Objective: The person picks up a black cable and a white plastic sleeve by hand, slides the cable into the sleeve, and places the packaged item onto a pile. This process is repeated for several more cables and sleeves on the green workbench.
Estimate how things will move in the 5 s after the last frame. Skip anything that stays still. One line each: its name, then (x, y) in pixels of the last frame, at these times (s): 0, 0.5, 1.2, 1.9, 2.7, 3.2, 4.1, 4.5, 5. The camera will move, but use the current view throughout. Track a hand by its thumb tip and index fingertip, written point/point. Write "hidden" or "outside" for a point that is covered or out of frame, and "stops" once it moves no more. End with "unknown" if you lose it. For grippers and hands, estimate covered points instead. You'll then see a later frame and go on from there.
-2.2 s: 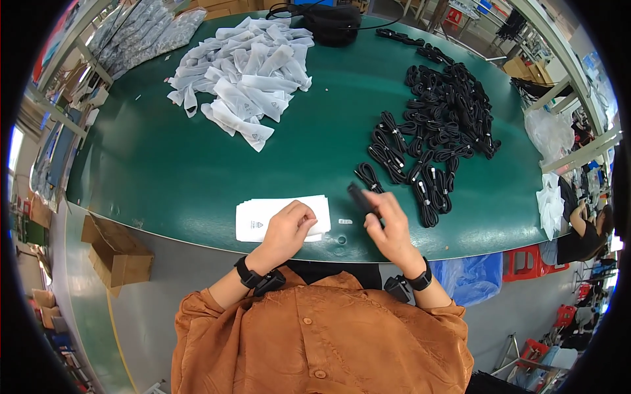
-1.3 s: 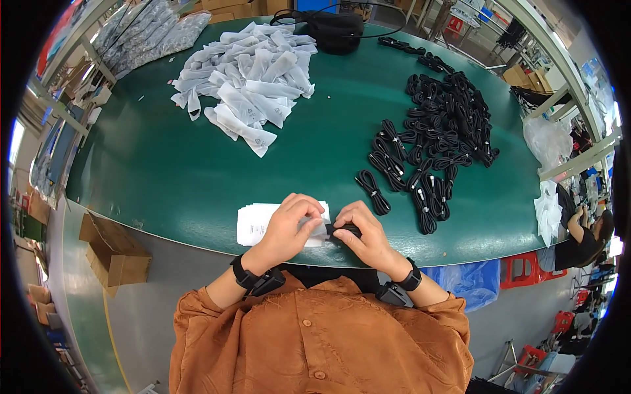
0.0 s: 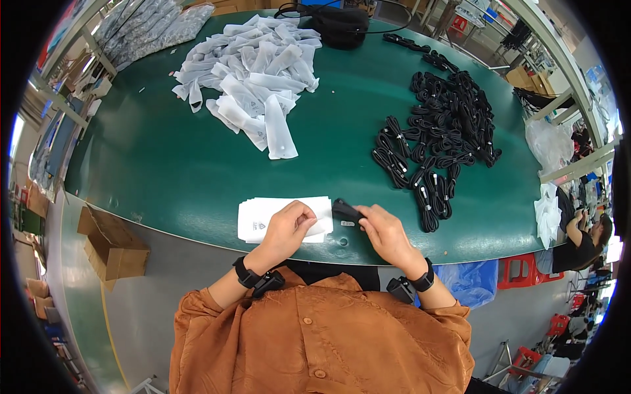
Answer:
coiled black cable: (352, 214) (341, 230) hidden hidden hidden hidden hidden hidden hidden
coiled black cable: (391, 155) (391, 155) (391, 155) (374, 194) (344, 227) (341, 233) hidden hidden hidden
coiled black cable: (389, 169) (389, 169) (389, 169) (389, 169) (389, 169) (389, 169) (392, 191) (353, 224) (346, 234)
white plastic sleeve: (284, 219) (284, 220) (285, 150) (286, 100) stops
white plastic sleeve: hidden hidden hidden (284, 219) (285, 219) (287, 215) (264, 138) stops
left hand: (314, 222)/(311, 219) (322, 222)/(321, 223) (259, 117)/(262, 111) (316, 225)/(314, 223) (313, 219)/(311, 217) (321, 226)/(321, 225) (314, 219)/(312, 211) (314, 224)/(311, 222) (325, 227)/(323, 228)
right hand: (363, 220)/(357, 207) (345, 232)/(339, 218) (366, 181)/(369, 163) (382, 191)/(377, 178) (346, 235)/(346, 222) (341, 238)/(338, 224) (393, 205)/(397, 192) (373, 235)/(364, 219) (354, 237)/(344, 226)

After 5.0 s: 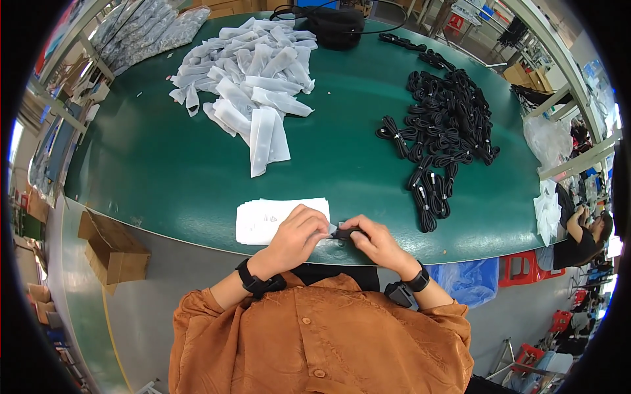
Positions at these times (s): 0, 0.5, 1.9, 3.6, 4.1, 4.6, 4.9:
coiled black cable: (424, 210) (424, 210) (343, 232) hidden hidden hidden hidden
coiled black cable: (418, 173) (418, 173) (418, 173) (354, 221) (345, 240) (333, 211) hidden
white plastic sleeve: (284, 222) (298, 172) (288, 148) stops
white plastic sleeve: hidden (282, 223) (282, 223) (261, 142) stops
white plastic sleeve: hidden hidden hidden (280, 221) (284, 223) (316, 225) (269, 144)
left hand: (323, 228)/(321, 229) (282, 153)/(284, 150) (320, 229)/(320, 228) (313, 228)/(310, 225) (322, 230)/(321, 229) (320, 206)/(316, 204) (270, 140)/(266, 127)
right hand: (353, 238)/(343, 227) (385, 205)/(388, 189) (345, 235)/(336, 220) (358, 229)/(362, 220) (347, 240)/(348, 234) (340, 221)/(345, 200) (429, 198)/(437, 187)

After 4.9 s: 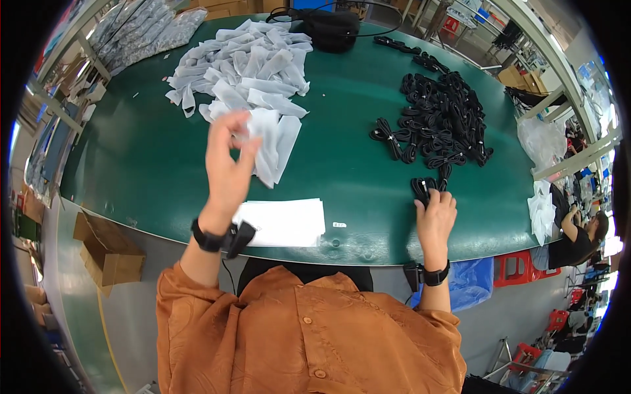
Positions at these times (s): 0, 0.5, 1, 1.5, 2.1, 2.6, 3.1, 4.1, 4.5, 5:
coiled black cable: (421, 194) (354, 216) (334, 238) (333, 231) hidden hidden hidden hidden hidden hidden
coiled black cable: (433, 190) (433, 190) (433, 190) (433, 190) (425, 195) (365, 207) (350, 221) (336, 233) (341, 228) (335, 232)
white plastic sleeve: (263, 146) (230, 150) stops
white plastic sleeve: (281, 223) (275, 223) (276, 223) (282, 226) (268, 133) (275, 118) stops
left hand: (264, 142)/(260, 129) (309, 229)/(306, 227) (312, 230)/(310, 229) (313, 220)/(308, 218) (259, 117)/(263, 116) (312, 236)/(311, 224) (317, 229)/(314, 224) (314, 228)/(311, 226) (311, 223)/(308, 221) (309, 229)/(310, 228)
right hand: (423, 199)/(431, 187) (368, 225)/(368, 217) (344, 247)/(339, 232) (328, 238)/(328, 221) (425, 209)/(433, 198) (376, 215)/(374, 205) (363, 230)/(360, 217) (349, 228)/(342, 228) (354, 217)/(347, 220) (353, 220)/(344, 228)

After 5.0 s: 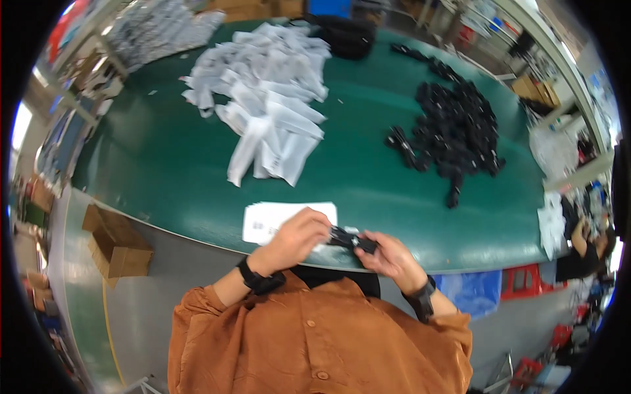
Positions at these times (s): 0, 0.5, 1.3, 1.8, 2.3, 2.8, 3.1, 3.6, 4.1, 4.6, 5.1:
coiled black cable: (351, 240) (368, 240) (375, 220) (362, 226) (374, 232) (354, 237) (353, 242) (350, 245) (346, 218) hidden hidden
coiled black cable: (403, 147) (403, 147) (403, 147) (403, 147) (403, 147) (403, 147) (403, 147) (403, 147) (403, 147) (402, 147) (374, 194)
white plastic sleeve: (288, 225) (301, 223) (316, 219) (293, 224) (293, 225) (294, 225) (303, 220) (307, 225) (323, 220) (298, 118) (308, 120)
left hand: (324, 235)/(326, 235) (348, 230)/(346, 227) (358, 213)/(354, 212) (328, 221)/(326, 219) (325, 224)/(323, 222) (329, 227)/(327, 224) (330, 230)/(329, 227) (333, 231)/(331, 228) (336, 204)/(336, 206) (269, 94)/(264, 86) (322, 235)/(319, 231)
right hand: (368, 230)/(359, 237) (384, 225)/(376, 238) (384, 219)/(384, 212) (371, 233)/(375, 222) (374, 232)/(381, 216) (357, 246)/(355, 228) (356, 250)/(352, 232) (348, 249)/(347, 237) (346, 231)/(356, 208) (405, 158)/(413, 145) (383, 208)/(385, 203)

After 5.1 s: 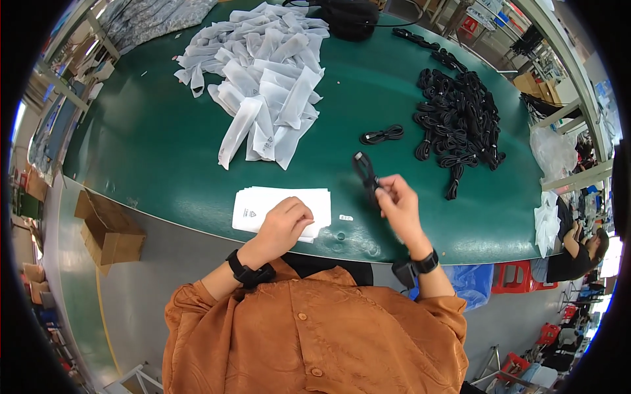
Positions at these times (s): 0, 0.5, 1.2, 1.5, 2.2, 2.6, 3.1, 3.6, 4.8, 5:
coiled black cable: (368, 177) (341, 231) (347, 236) (349, 221) hidden hidden hidden hidden hidden hidden
coiled black cable: (382, 135) (382, 135) (382, 135) (382, 135) (382, 135) (382, 135) (355, 208) (350, 221) (340, 226) (337, 203)
white plastic sleeve: (280, 211) (281, 210) (282, 213) (290, 204) (331, 169) (297, 109) stops
white plastic sleeve: hidden hidden hidden hidden (286, 212) (283, 211) (281, 211) (280, 209) (291, 209) (315, 205)
left hand: (312, 220)/(309, 215) (311, 211)/(309, 208) (323, 219)/(320, 216) (329, 209)/(328, 206) (326, 137)/(338, 142) (310, 197)/(312, 183) (313, 219)/(310, 216) (315, 215)/(313, 213) (323, 218)/(321, 217) (324, 194)/(321, 191)
right hand: (377, 191)/(379, 186) (359, 236)/(357, 228) (353, 238)/(355, 226) (347, 226)/(348, 209) (339, 175)/(337, 159) (371, 148)/(375, 135) (368, 218)/(371, 206) (364, 232)/(361, 217) (350, 215)/(342, 219) (344, 216)/(343, 199)

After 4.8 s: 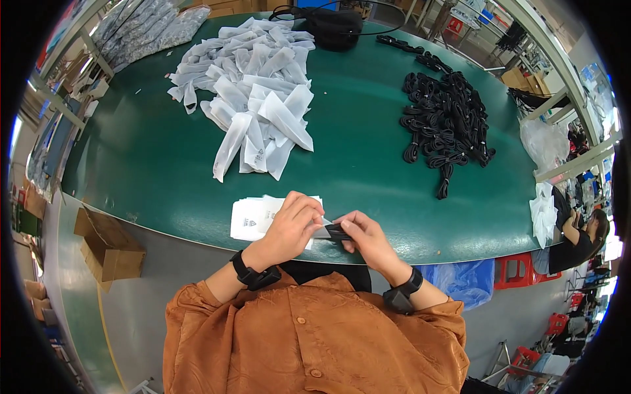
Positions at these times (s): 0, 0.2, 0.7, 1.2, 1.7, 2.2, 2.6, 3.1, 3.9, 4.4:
coiled black cable: (335, 232) (331, 209) hidden hidden hidden hidden hidden hidden hidden hidden
coiled black cable: (411, 151) (411, 151) (411, 151) (411, 151) (372, 173) (338, 234) (337, 242) (324, 219) hidden hidden
coiled black cable: (444, 182) (444, 182) (444, 182) (444, 182) (444, 182) (444, 182) (444, 182) (444, 182) (371, 210) (332, 233)
white plastic sleeve: (287, 218) (310, 212) (287, 99) stops
white plastic sleeve: hidden hidden (279, 220) (279, 220) (277, 219) (276, 220) (277, 223) (299, 221) (256, 128) (256, 128)
left hand: (318, 225)/(316, 223) (317, 202)/(314, 198) (283, 215)/(294, 168) (280, 238)/(284, 202) (312, 226)/(309, 221) (303, 219)/(300, 218) (309, 226)/(306, 226) (308, 199)/(305, 199) (305, 227)/(303, 224) (301, 222)/(299, 220)
right hand: (344, 221)/(337, 225) (338, 222)/(336, 205) (302, 226)/(307, 197) (344, 180)/(355, 164) (375, 183)/(380, 168) (345, 239)/(335, 224) (335, 244)/(324, 231) (332, 227)/(332, 209) (378, 216)/(380, 203) (346, 240)/(338, 228)

